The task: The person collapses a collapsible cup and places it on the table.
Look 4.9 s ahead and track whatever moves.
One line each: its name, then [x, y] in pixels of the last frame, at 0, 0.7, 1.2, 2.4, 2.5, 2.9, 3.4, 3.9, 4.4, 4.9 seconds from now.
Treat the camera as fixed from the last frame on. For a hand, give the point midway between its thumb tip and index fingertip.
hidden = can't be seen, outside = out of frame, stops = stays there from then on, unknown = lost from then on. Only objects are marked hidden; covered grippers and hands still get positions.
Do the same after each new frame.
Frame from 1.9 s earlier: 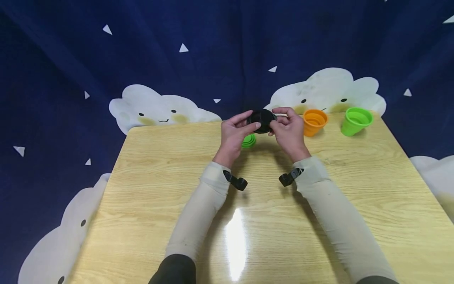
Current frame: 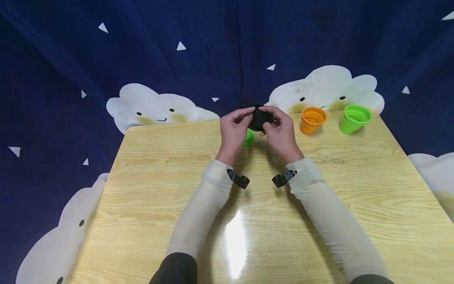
black collapsible cup: [260, 118] [260, 118] [260, 118] [258, 115] [258, 115] [258, 117] [265, 118] [270, 123] [272, 129] [273, 131]
left hand: [256, 111] [255, 114] [253, 114] [254, 117] [254, 117] [255, 119] [261, 121] [267, 127] [269, 132] [271, 134]
right hand: [264, 116] [265, 115] [264, 115] [265, 117] [265, 117] [265, 118] [272, 120] [277, 126] [279, 132] [279, 134]

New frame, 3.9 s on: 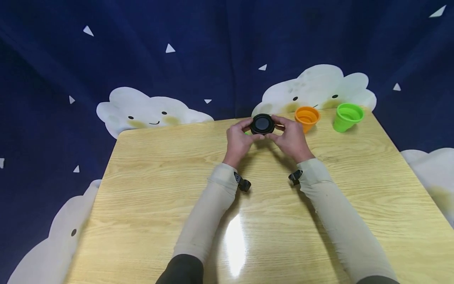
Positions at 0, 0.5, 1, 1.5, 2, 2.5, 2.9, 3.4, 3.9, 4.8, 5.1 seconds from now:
black collapsible cup: [262, 125] [266, 130] [267, 131] [269, 133] [270, 133] [269, 135] stops
orange collapsible cup: [306, 119] [306, 119] [306, 119] [306, 119] [306, 119] [306, 119] [306, 119] [308, 118] [307, 118] [293, 120] [281, 123]
left hand: [260, 127] [262, 133] [264, 135] [264, 137] [264, 138] [284, 124] [294, 121] [301, 116] [303, 114] [287, 118] [274, 122]
right hand: [270, 126] [272, 132] [273, 134] [273, 138] [275, 136] [295, 133] [305, 133] [314, 123] [312, 120] [300, 121] [289, 124]

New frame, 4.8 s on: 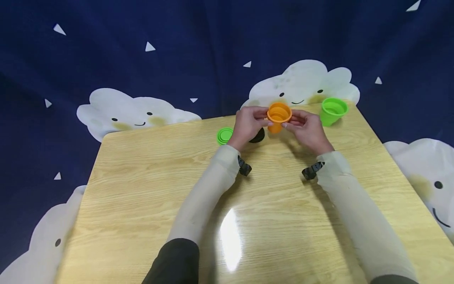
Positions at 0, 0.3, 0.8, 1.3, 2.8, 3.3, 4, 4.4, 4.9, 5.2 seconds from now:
orange collapsible cup: [279, 117] [266, 120] [242, 131] [236, 130] [234, 134] [235, 139] [239, 139] [238, 136] [241, 130] [240, 129]
left hand: [273, 115] [260, 119] [235, 130] [232, 131] [231, 131] [231, 130] [234, 128] [234, 128] [234, 140] [235, 139]
right hand: [286, 118] [275, 121] [251, 130] [246, 129] [243, 131] [245, 131] [246, 127] stops

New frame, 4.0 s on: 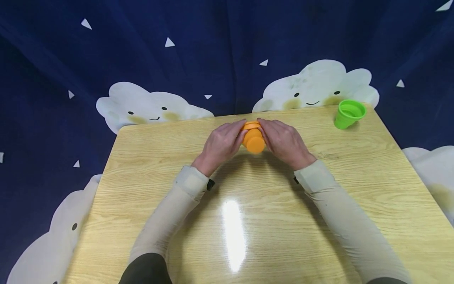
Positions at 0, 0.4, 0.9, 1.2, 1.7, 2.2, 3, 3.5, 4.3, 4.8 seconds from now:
orange collapsible cup: [253, 137] [253, 134] [256, 129] [255, 128] [252, 126] [246, 125] [243, 118] [248, 120] stops
left hand: [248, 126] [248, 126] [248, 138] [249, 136] [248, 131] [242, 126] [240, 120] stops

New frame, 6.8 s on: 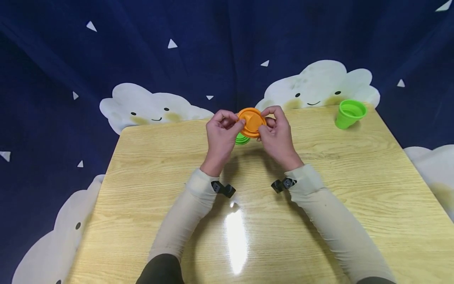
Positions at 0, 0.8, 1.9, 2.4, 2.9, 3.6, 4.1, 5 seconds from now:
orange collapsible cup: [251, 122] [250, 120] [252, 121] [254, 117] [258, 118] [282, 121] [295, 123] [299, 128]
left hand: [244, 120] [245, 118] [245, 118] [246, 118] [253, 120] [278, 123] [292, 125] [296, 134]
right hand: [264, 121] [257, 119] [258, 120] [262, 119] [265, 120] [289, 123] [301, 125] [305, 131]

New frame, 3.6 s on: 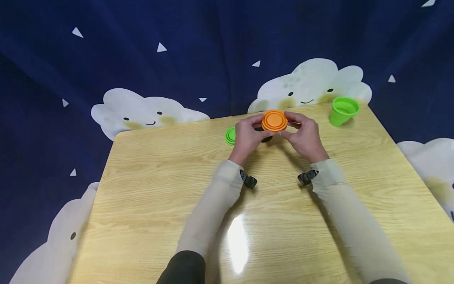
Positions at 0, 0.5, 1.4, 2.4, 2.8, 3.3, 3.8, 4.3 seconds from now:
orange collapsible cup: [275, 121] [288, 122] [292, 127] stops
left hand: [272, 123] [285, 125] [290, 133] [301, 121] [321, 117] [336, 111] [341, 107] [336, 107]
right hand: [282, 123] [295, 124] [299, 129] [318, 124] [344, 124] [354, 117] [350, 112] [349, 107]

